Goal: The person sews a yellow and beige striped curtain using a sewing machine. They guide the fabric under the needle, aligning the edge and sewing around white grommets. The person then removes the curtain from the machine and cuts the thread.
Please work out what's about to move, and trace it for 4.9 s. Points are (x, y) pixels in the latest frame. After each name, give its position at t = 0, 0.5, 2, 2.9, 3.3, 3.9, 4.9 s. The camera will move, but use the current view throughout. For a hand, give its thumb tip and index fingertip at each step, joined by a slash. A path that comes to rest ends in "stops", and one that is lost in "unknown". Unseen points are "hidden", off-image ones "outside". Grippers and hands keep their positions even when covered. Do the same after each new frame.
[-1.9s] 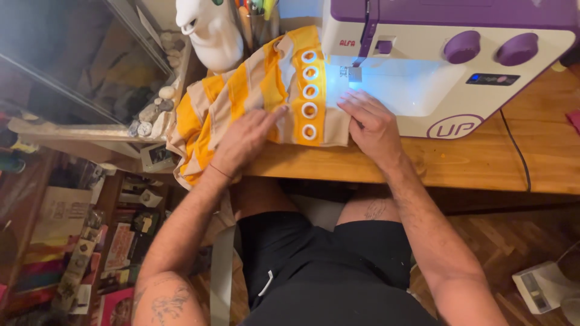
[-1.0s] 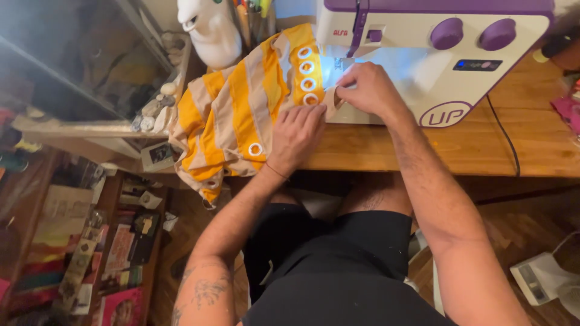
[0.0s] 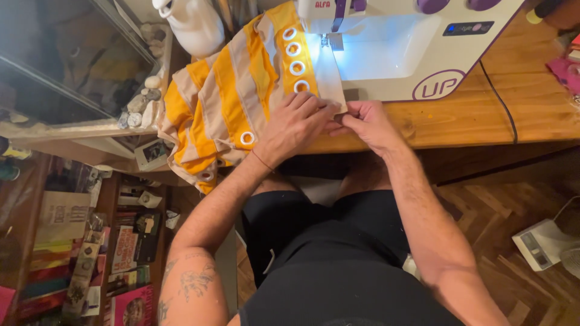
yellow and beige striped curtain with white grommets: (240, 91) (241, 93) (245, 85) (240, 82) (237, 79) stops
left hand: (336, 118)/(334, 110) (327, 122)/(323, 120) (255, 118)/(257, 116) (334, 67)/(310, 31) (343, 57)/(302, 77) (335, 52)/(318, 34) (340, 61)/(316, 17)
right hand: (329, 123)/(321, 115) (342, 110)/(329, 110) (335, 115)/(331, 122) (324, 118)/(319, 125) (324, 117)/(320, 123) (327, 117)/(318, 121) (327, 106)/(322, 113)

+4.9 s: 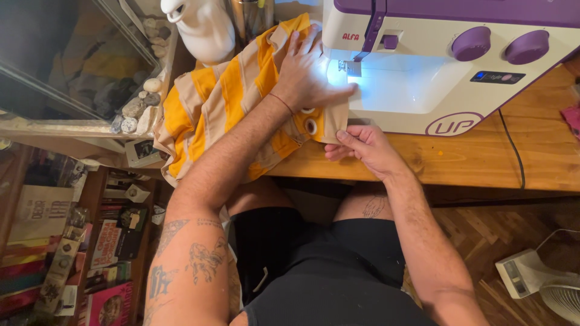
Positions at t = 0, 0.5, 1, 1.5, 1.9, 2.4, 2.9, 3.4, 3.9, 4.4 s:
yellow and beige striped curtain with white grommets: (243, 96) (245, 100) (244, 111) (246, 108) (244, 102) (243, 99) (244, 100) (244, 101) (249, 95) (253, 64)
left hand: (357, 90)/(336, 39) (332, 101)/(332, 73) (344, 124)/(349, 116) (343, 116)/(356, 107) (338, 119)/(348, 110) (337, 116)/(343, 114) (339, 118)/(348, 114) (340, 145)/(337, 103) (247, 132)/(254, 115) (282, 15)/(289, 8)
right hand: (338, 135)/(330, 140) (341, 129)/(339, 137) (350, 129)/(340, 141) (354, 90)/(343, 86) (350, 92)/(341, 90) (347, 99)/(337, 92) (353, 112)/(340, 93) (338, 127)/(341, 95) (353, 119)/(341, 95) (351, 122)/(346, 96)

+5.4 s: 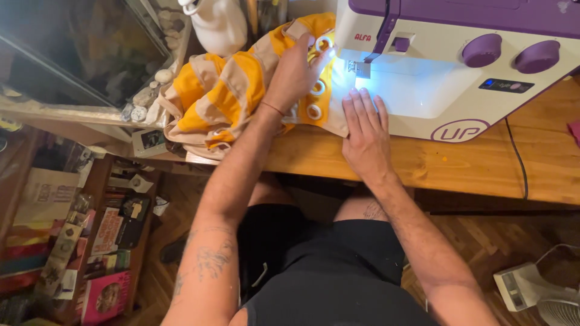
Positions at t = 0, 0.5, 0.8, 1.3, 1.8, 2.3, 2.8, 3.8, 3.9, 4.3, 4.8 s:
left hand: (331, 50)/(315, 54) (332, 62)/(333, 40) (336, 62)/(341, 57) (329, 59)/(338, 56) (332, 54)/(337, 55) (331, 49)/(330, 60) (331, 47)/(335, 52) (347, 105)/(346, 104) (347, 104)/(347, 103) (345, 104)/(346, 102) (347, 114)/(353, 113)
right hand: (358, 130)/(345, 99) (359, 128)/(345, 97) (358, 125)/(344, 97) (358, 125)/(346, 95) (355, 121)/(346, 87) (352, 118)/(346, 82) (356, 107)/(349, 100) (350, 115)/(359, 107) (354, 111)/(359, 112) (345, 114)/(356, 109) (353, 119)/(352, 122)

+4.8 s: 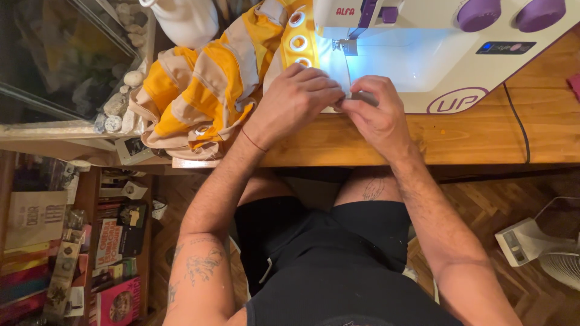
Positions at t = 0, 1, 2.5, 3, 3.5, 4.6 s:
left hand: (336, 97)/(342, 95) (331, 95)/(341, 94) (349, 80)/(326, 25) (348, 75)/(322, 32) (346, 80)/(324, 30) (322, 103)/(324, 96)

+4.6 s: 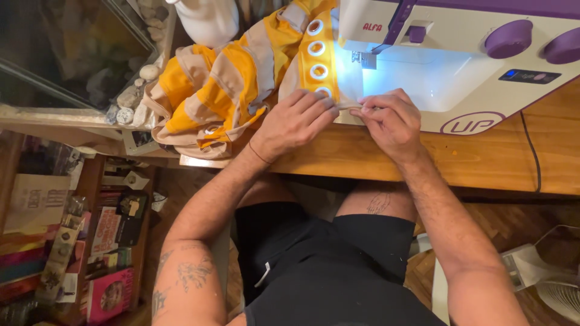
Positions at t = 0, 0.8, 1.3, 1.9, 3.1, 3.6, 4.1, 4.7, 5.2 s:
yellow and beige striped curtain with white grommets: (241, 78) (242, 76) (241, 74) (242, 69) (243, 68) (242, 65) stops
left hand: (336, 116)/(338, 108) (328, 108)/(333, 107) (329, 109)/(335, 106) (331, 95)/(341, 97) (325, 87)/(337, 77) (329, 80)/(333, 74) (324, 73)/(335, 67) (326, 69)/(332, 61) (328, 65)/(337, 58)
right hand: (355, 105)/(362, 111) (352, 110)/(352, 113) (352, 107)/(352, 110) (355, 103)/(353, 102) (359, 103)/(353, 90) (357, 104)/(353, 84) (364, 100)/(354, 77) (367, 91)/(354, 70) (372, 86)/(356, 63)

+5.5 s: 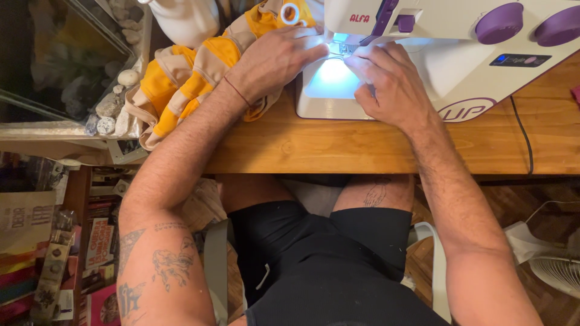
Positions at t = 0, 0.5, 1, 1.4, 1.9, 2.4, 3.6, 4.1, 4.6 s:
left hand: (315, 60)/(324, 54) (316, 58)/(339, 54) (314, 59)/(338, 58) (315, 58)/(338, 56) (317, 59)/(342, 52) (313, 56)/(340, 52) (319, 56)/(339, 53) (315, 54)/(340, 52) (319, 57)/(336, 56)
right hand: (363, 80)/(347, 58) (366, 73)/(348, 56) (375, 39)/(373, 28) (375, 45)/(372, 41) (365, 65)/(349, 55) (365, 67)/(351, 50) (369, 68)/(351, 48) (381, 40)/(388, 21) (379, 40)/(383, 21)

